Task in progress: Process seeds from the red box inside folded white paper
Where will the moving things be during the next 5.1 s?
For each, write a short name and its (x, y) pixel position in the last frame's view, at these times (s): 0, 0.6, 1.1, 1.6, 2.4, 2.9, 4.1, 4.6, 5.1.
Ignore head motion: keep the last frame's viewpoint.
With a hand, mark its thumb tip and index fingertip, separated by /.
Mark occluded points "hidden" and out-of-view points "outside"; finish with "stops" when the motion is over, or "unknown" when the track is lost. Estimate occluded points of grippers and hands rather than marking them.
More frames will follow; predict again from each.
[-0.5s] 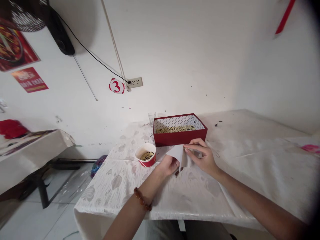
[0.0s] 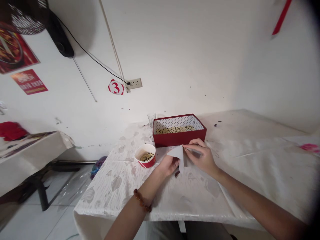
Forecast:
white paper tissue: (178, 155) (181, 157) (185, 157) (185, 158) (182, 156) (179, 154) (183, 154) stops
right hand: (187, 149)/(182, 146) (186, 149)/(182, 148) (186, 153)/(184, 148) (185, 155)/(182, 149) (187, 151)/(184, 148) (187, 150)/(184, 149) (187, 150)/(184, 148) (185, 153)/(183, 150) (184, 155)/(183, 150)

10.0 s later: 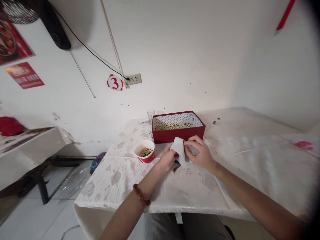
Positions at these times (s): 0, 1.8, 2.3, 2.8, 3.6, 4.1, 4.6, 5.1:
white paper tissue: (179, 149) hidden hidden (176, 141) stops
dark thin-framed eyeglasses: (178, 164) (182, 148) (181, 145) (183, 144) (180, 145) stops

